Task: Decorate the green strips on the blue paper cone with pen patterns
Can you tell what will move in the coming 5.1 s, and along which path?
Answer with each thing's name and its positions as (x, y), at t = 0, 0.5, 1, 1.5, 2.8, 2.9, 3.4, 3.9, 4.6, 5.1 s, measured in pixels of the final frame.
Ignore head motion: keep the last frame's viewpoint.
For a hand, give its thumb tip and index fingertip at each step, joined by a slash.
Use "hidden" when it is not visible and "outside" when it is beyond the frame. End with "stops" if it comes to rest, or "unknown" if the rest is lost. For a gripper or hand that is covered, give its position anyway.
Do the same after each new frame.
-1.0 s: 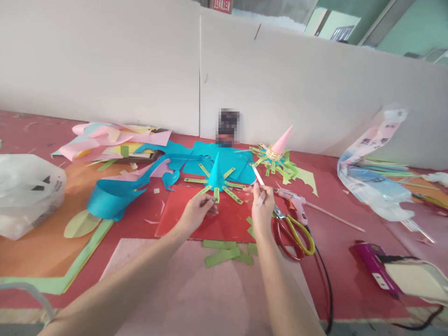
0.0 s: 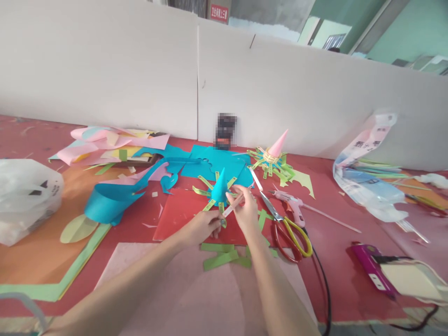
blue paper cone with green strips: (220, 189) (227, 194) (241, 187) (231, 190) (215, 186) (219, 190) (219, 191) (224, 172) (223, 171) (220, 166)
pale pink pen: (232, 206) (230, 209) (243, 213) (233, 219) (250, 203) (250, 207) (246, 208) (239, 179) (235, 176) (235, 167)
left hand: (221, 222)/(222, 228) (222, 229)/(226, 238) (203, 194)/(208, 195) (213, 197)/(214, 193) (206, 193)/(207, 196) (208, 194)/(208, 199) (207, 196)/(208, 198) (202, 192)/(204, 199) stops
right hand: (229, 196)/(233, 188) (226, 197)/(230, 188) (240, 197)/(250, 183) (230, 201)/(239, 186) (240, 193)/(238, 196) (236, 195)/(235, 199) (236, 192)/(241, 204) (234, 174)/(236, 177) (235, 172)/(234, 172) (237, 166)/(242, 163)

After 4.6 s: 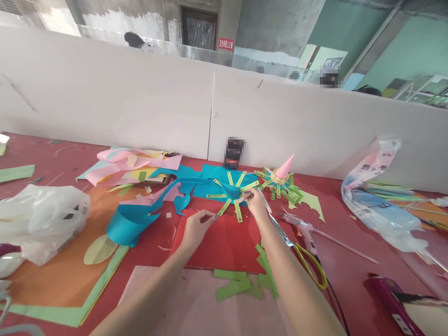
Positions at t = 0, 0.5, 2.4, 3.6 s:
blue paper cone with green strips: (233, 192) (230, 188) (242, 189) (246, 179)
pale pink pen: (244, 198) (244, 189) (260, 182) (261, 182)
left hand: (214, 217)/(215, 220) (214, 216)/(215, 219) (237, 184)/(244, 183) (235, 179)/(250, 183)
right hand: (245, 194)/(243, 194) (247, 188)/(251, 185) (253, 172)/(251, 174) (252, 169)/(252, 172)

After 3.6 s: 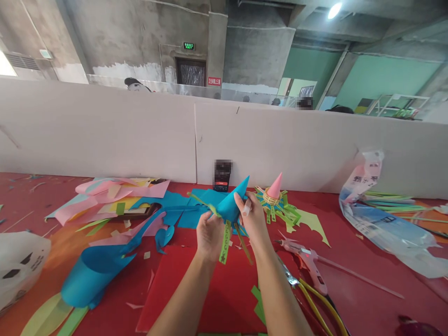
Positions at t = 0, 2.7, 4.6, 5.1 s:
pale pink pen: (247, 207) (257, 218) (253, 217) (251, 217)
left hand: (217, 206)/(237, 208) (207, 208)/(225, 199) unknown
right hand: (236, 193)/(237, 196) (238, 197)/(240, 205) (240, 199)/(240, 211) (239, 200)/(239, 211)

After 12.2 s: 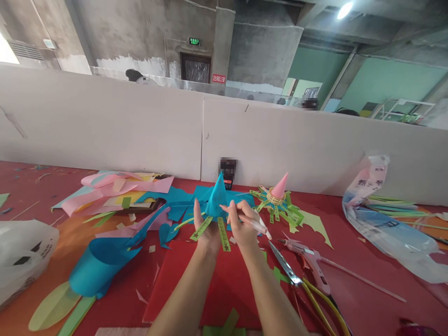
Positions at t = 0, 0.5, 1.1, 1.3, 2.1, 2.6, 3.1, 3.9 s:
blue paper cone with green strips: (218, 200) (217, 199) (217, 198) (217, 198) (216, 198) (217, 198) (219, 199) (236, 208)
pale pink pen: (245, 218) (240, 217) (238, 218) (241, 219) (239, 219) (240, 219) (260, 213) (275, 203)
left hand: (200, 201)/(216, 193) (199, 200)/(216, 199) (199, 201)/(217, 203) (198, 200)/(217, 198) (197, 200)/(215, 200) (198, 199)/(216, 196) (203, 199)/(220, 198) (236, 207)/(237, 205)
right hand: (231, 203)/(235, 219) (227, 204)/(230, 219) (224, 206)/(229, 221) (228, 205)/(232, 220) (225, 205)/(229, 220) (227, 205)/(231, 220) (249, 195)/(244, 202) (259, 189)/(260, 191)

